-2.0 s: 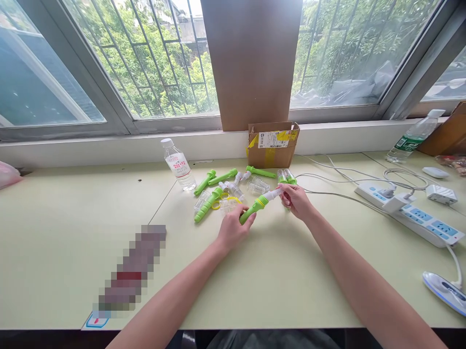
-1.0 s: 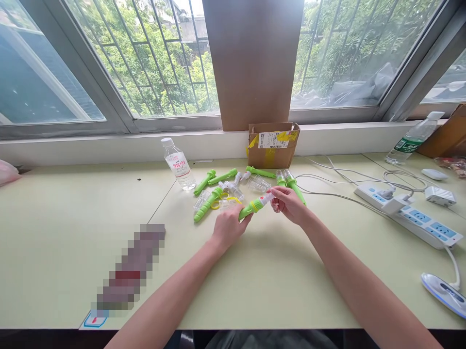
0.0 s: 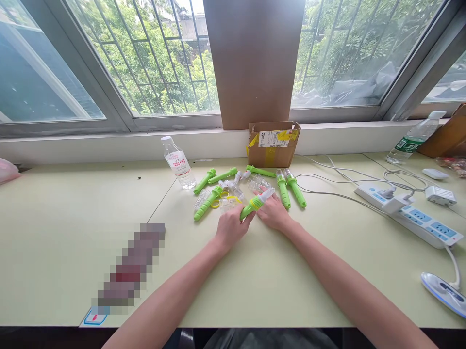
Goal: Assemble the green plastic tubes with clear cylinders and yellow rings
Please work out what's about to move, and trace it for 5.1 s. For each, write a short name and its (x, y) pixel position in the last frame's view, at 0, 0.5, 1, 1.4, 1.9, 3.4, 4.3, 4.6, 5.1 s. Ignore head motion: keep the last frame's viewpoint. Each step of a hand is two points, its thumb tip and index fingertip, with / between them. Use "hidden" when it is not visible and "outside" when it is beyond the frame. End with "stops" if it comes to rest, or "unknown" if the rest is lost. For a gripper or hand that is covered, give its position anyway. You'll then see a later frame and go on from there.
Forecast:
green plastic tube with white tip: (253, 205) (256, 206) (256, 206) (255, 206) (250, 201) (253, 212) (255, 219) (257, 222) (258, 212)
clear plastic cylinder: hidden hidden hidden hidden hidden (266, 207) (270, 220) (271, 226) (273, 217)
yellow ring: (257, 202) (259, 203) (260, 203) (259, 203) (254, 197) (257, 211) (262, 219) (263, 223) (265, 214)
left hand: (253, 212)/(245, 219) (254, 214)/(247, 220) (254, 214)/(247, 220) (253, 213)/(248, 217) (249, 210)/(243, 215) (254, 218)/(245, 217) (251, 220)/(247, 217) (252, 220)/(249, 220) (251, 217)/(254, 207)
right hand: (257, 208)/(254, 193) (262, 203)/(259, 194) (265, 200)/(258, 191) (257, 208)/(253, 197) unknown

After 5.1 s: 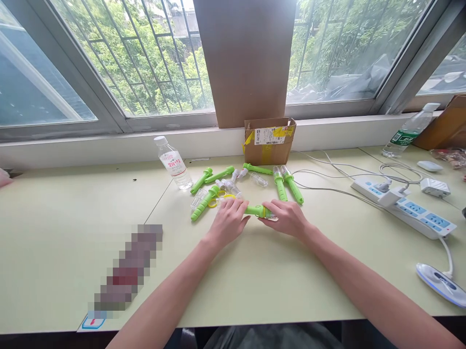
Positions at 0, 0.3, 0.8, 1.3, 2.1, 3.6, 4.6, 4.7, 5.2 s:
left hand: (248, 216)/(251, 205) (247, 214)/(251, 209) (245, 213)/(250, 210) (245, 214)/(252, 211) stops

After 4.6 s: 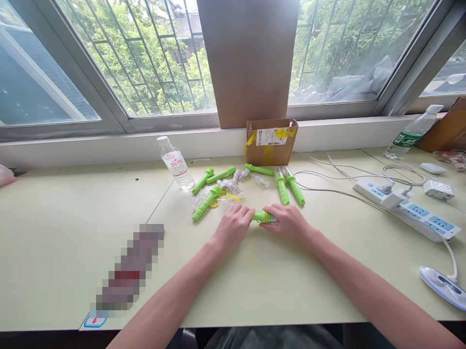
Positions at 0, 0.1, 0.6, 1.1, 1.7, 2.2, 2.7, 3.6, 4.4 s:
left hand: (249, 218)/(255, 214) (247, 218)/(254, 216) (251, 220)/(255, 215) (248, 218)/(254, 217) (250, 218)/(255, 216) (253, 222)/(254, 217) (253, 220)/(253, 216) (249, 217)/(251, 216) (256, 227)/(244, 227)

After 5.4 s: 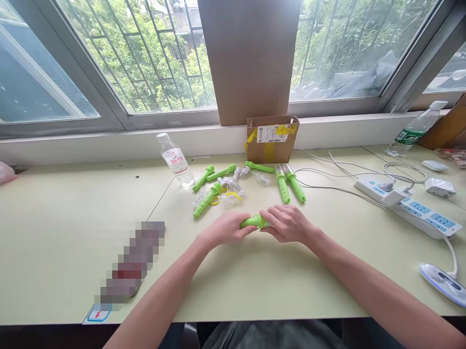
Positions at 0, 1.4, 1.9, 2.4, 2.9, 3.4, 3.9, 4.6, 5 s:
green plastic tube with white tip: (254, 221) (253, 220) (255, 218) (257, 221) (253, 220) (255, 220) (255, 216) (257, 214) (259, 212)
yellow ring: (261, 221) (258, 221) (260, 218) (262, 221) (258, 220) (260, 219) (261, 215) (263, 214) (264, 212)
left hand: (256, 227)/(243, 231) (242, 223)/(239, 227) (242, 219)/(241, 221) (239, 216)/(242, 218) (241, 221)/(239, 223) (238, 217)/(240, 217) (245, 221)/(243, 225) (242, 216)/(243, 217) (242, 212)/(243, 213)
right hand: (263, 227)/(263, 216) (259, 226)/(261, 217) (261, 223)/(262, 217) (258, 227)/(267, 223) (258, 226)/(262, 213) (260, 226)/(265, 221) (269, 208)/(267, 212) (275, 216)/(270, 215) (274, 218)/(271, 217)

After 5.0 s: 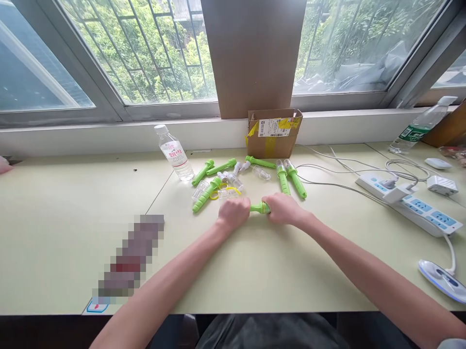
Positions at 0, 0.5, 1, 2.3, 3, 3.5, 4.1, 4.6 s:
green plastic tube with white tip: (258, 207) (265, 201) (255, 202) (270, 187) (276, 181) stops
clear plastic cylinder: hidden (280, 198) hidden (273, 173) (274, 169) stops
yellow ring: (264, 207) (272, 199) hidden hidden hidden hidden hidden hidden
left hand: (242, 208)/(243, 208) (252, 208)/(253, 200) (250, 208)/(252, 202) (262, 217)/(265, 211) (245, 221)/(250, 226) (249, 206)/(255, 205) (251, 204)/(253, 204) (260, 210)/(248, 220)
right hand: (274, 214)/(271, 213) (275, 194)/(269, 180) (261, 208)/(252, 198) (264, 201)/(263, 194) (265, 200)/(266, 188) (270, 197)/(271, 186) (271, 197)/(273, 185) (273, 196)/(274, 184)

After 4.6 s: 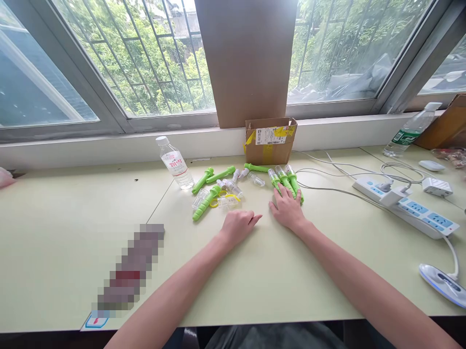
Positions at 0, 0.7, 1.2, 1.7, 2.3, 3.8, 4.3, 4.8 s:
clear plastic cylinder: (272, 174) (268, 175) (264, 175) (261, 175) (266, 171) stops
green plastic tube: (258, 169) (258, 169) (258, 169) (258, 169) (258, 169) (255, 168) (249, 170) (250, 178)
right hand: (272, 201)/(273, 190) (271, 202)/(270, 190) (270, 201)/(269, 189) (256, 197)/(254, 183) (253, 177)/(252, 171) (254, 177)/(253, 165) (252, 176)/(252, 166) (252, 184)/(250, 174)

